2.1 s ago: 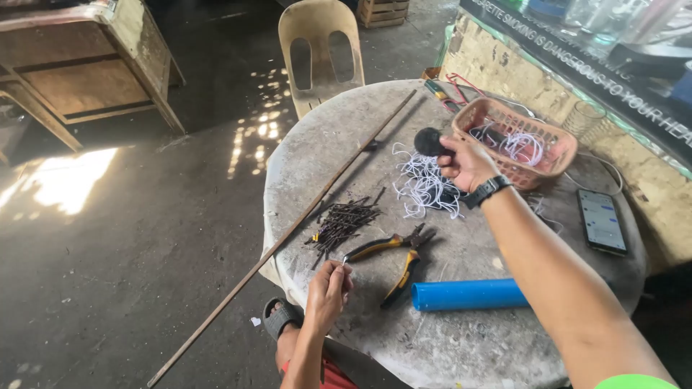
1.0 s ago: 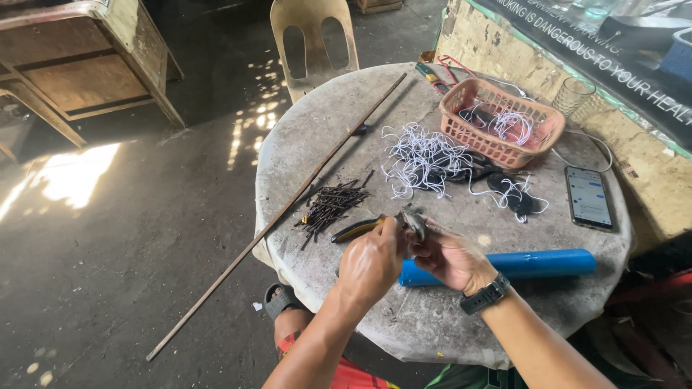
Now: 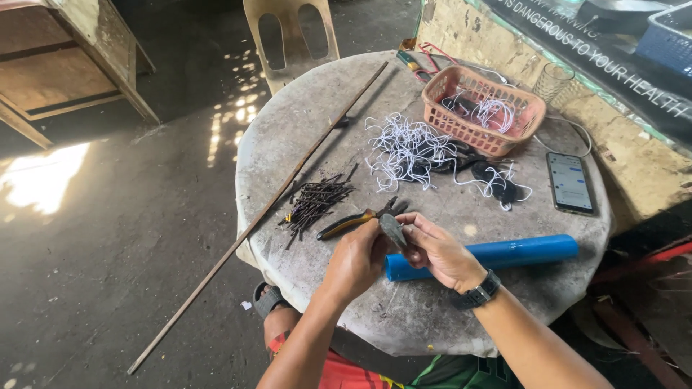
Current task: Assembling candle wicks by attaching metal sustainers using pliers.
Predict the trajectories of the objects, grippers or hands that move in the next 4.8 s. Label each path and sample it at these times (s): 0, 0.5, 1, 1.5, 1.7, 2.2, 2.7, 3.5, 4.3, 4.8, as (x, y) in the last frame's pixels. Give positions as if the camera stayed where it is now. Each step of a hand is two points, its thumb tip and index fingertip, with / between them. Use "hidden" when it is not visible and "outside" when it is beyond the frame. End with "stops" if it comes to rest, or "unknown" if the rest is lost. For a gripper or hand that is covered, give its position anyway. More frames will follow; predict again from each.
black rubber disc: (393, 231) (315, 225) (313, 222) (312, 221) (315, 220) (313, 219) (323, 219) (418, 228) (416, 229) (404, 225)
white string piece: hidden hidden hidden hidden (384, 158) (442, 75) (466, 102) (466, 188) (434, 212) (404, 204)
left hand: (385, 240)/(383, 243) (316, 234)/(321, 235) (309, 233)/(315, 235) (310, 232)/(315, 238) (312, 233)/(316, 238) (314, 230)/(319, 232) (320, 234)/(322, 234) (406, 237)/(409, 244) (408, 234)/(409, 246) (400, 233)/(401, 242)
right hand: (405, 228)/(395, 220) (430, 183)/(426, 176) (435, 167)/(432, 160) (379, 155)/(372, 157) (389, 171)/(386, 178) (466, 62)/(470, 36) (495, 76)/(486, 72) (504, 115)/(501, 102) (455, 158)/(443, 158) (423, 203)/(413, 207)

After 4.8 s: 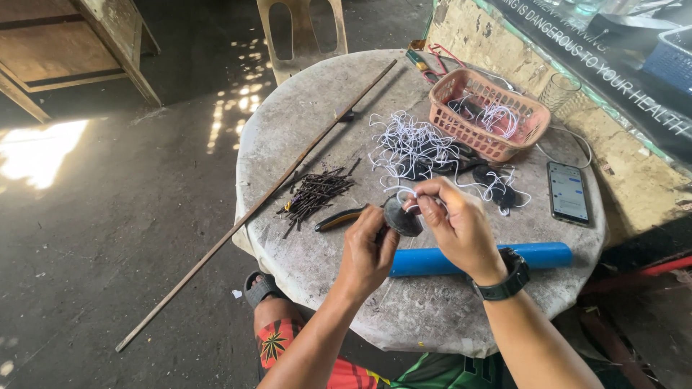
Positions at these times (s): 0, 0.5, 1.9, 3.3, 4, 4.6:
black rubber disc: (402, 216) (392, 215) (302, 177) (408, 229) (409, 225) (409, 231)
white string piece: (404, 194) (457, 219) (422, 203) (451, 218) (419, 219) (428, 231)
black-handled needle tool: hidden (375, 232) (331, 234) hidden hidden hidden
left hand: (398, 224)/(398, 233) (390, 224)/(393, 230) (326, 191)/(320, 177) (401, 241)/(404, 244) (393, 239)/(398, 229) (396, 241)/(401, 238)
right hand: (423, 194)/(413, 199) (472, 183)/(456, 187) (504, 204)/(498, 194) (456, 225)/(453, 248) (421, 240)/(434, 239) (421, 248)/(435, 248)

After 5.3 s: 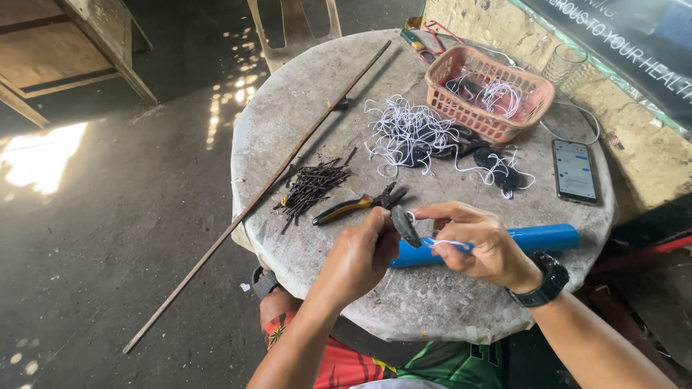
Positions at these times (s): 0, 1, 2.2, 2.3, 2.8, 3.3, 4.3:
black rubber disc: (404, 226) (396, 222) (431, 201) (431, 197) (430, 206) (433, 207) (429, 201)
white string piece: (438, 241) (439, 226) (435, 209) (436, 210) (435, 215) (440, 216) (435, 207)
left hand: (393, 239)/(396, 235) (386, 232)/(393, 230) (296, 195)/(291, 196) (292, 190)/(289, 189) (292, 186)/(294, 185) (316, 166)/(314, 168) (394, 206)/(392, 208)
right hand: (439, 245)/(446, 260) (430, 236)/(438, 239) (434, 202)/(441, 196) (434, 199)/(442, 193) (433, 208)/(441, 201) (435, 210)/(442, 204) (436, 202)/(439, 193)

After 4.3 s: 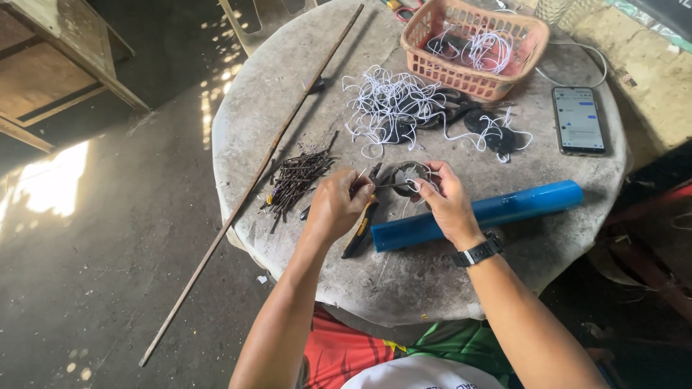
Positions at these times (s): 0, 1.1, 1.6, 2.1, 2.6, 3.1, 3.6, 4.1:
short dark stick: (381, 186) (392, 181) (396, 181) (396, 185) (266, 182) hidden hidden hidden
left hand: (372, 191)/(371, 193) (393, 182)/(388, 192) (397, 186)/(391, 187) (383, 191)/(382, 198) (271, 190)/(268, 192) (279, 228)/(277, 228) (295, 212)/(297, 209) (282, 205)/(280, 208)

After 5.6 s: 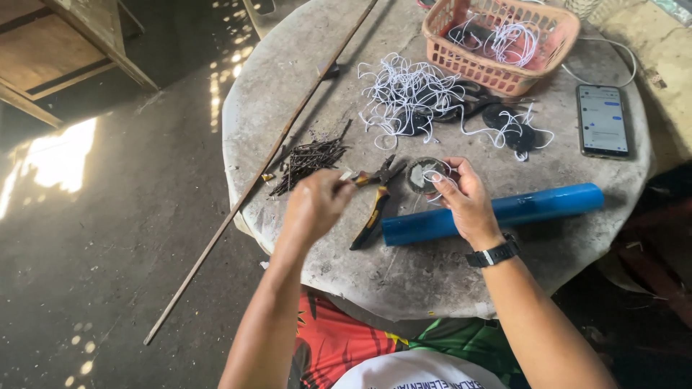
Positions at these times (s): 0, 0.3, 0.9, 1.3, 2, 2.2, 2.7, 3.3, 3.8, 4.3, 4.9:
black rubber disc: (427, 175) (426, 177) (428, 178) (430, 177) (376, 150) (338, 133) (310, 127) (284, 136) (196, 157) (407, 181) (240, 129)
white string piece: (436, 179) (435, 175) (436, 176) (437, 181) (430, 184) (417, 182) (386, 167) (351, 174) (229, 186) (418, 219) (376, 172)
black-handled needle tool: hidden hidden hidden hidden (357, 218) (333, 206) (320, 204) (303, 210) (246, 221) (358, 244) (262, 208)
short dark stick: (362, 179) (407, 184) (416, 182) (422, 181) (376, 150) (336, 132) (305, 125) (280, 135) (344, 156) (410, 178) (238, 127)
left hand: (352, 193)/(350, 195) (396, 193)/(395, 193) (406, 187)/(400, 187) (416, 183)/(409, 186) (360, 157)/(363, 168) (323, 144)/(331, 155) (298, 140)/(311, 151) (268, 143)/(283, 154) (194, 169)/(213, 175) (386, 187)/(385, 202) (225, 141)/(246, 158)
right hand: (435, 175)/(438, 165) (438, 174)/(438, 164) (436, 172)/(436, 165) (435, 172)/(433, 161) (471, 165)/(446, 160) (468, 177)/(439, 162) (454, 172)/(444, 149) (396, 200)/(391, 196) (478, 192)/(472, 193) (392, 218)/(381, 209) (494, 207)/(487, 214)

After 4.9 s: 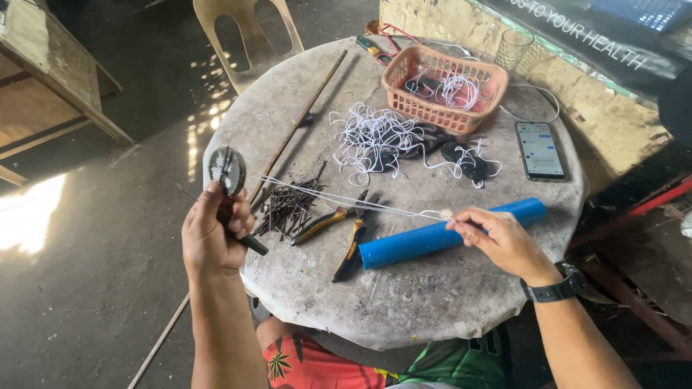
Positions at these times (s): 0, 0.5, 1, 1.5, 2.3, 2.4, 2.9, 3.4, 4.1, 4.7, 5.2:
black rubber disc: (226, 171) (228, 194) (291, 209) (381, 195) (458, 161) (459, 166) stops
white string piece: (351, 201) (359, 205) (430, 187) (442, 108) (485, 115) (483, 141) hidden hidden hidden (481, 175) (481, 175)
black-handled needle tool: (249, 241) (262, 258) (313, 274) (364, 263) (291, 275) (294, 275) (289, 252) (287, 252) (302, 249) (379, 200) (378, 207)
black rubber disc with white patch: hidden hidden hidden hidden hidden hidden hidden (377, 163) (396, 172) (398, 195) (392, 204)
left hand: (214, 182)/(232, 196) (217, 200)/(238, 205) (285, 217)/(294, 203) (363, 214)/(375, 208) (278, 230)/(285, 228) (284, 232)/(291, 229) (294, 240)/(297, 232) (292, 241)/(296, 235) (310, 240)/(308, 231) (377, 210)/(376, 211) (377, 218)/(378, 217)
right hand: (458, 225)/(453, 232) (476, 214)/(474, 226) (556, 162)/(542, 176) outside/(499, 11) (518, 13)/(492, 46) (473, 100)/(469, 106) (407, 174)/(405, 174) (383, 173)/(369, 157) (401, 164)/(385, 153) (415, 192)/(391, 178) (403, 207)/(386, 187)

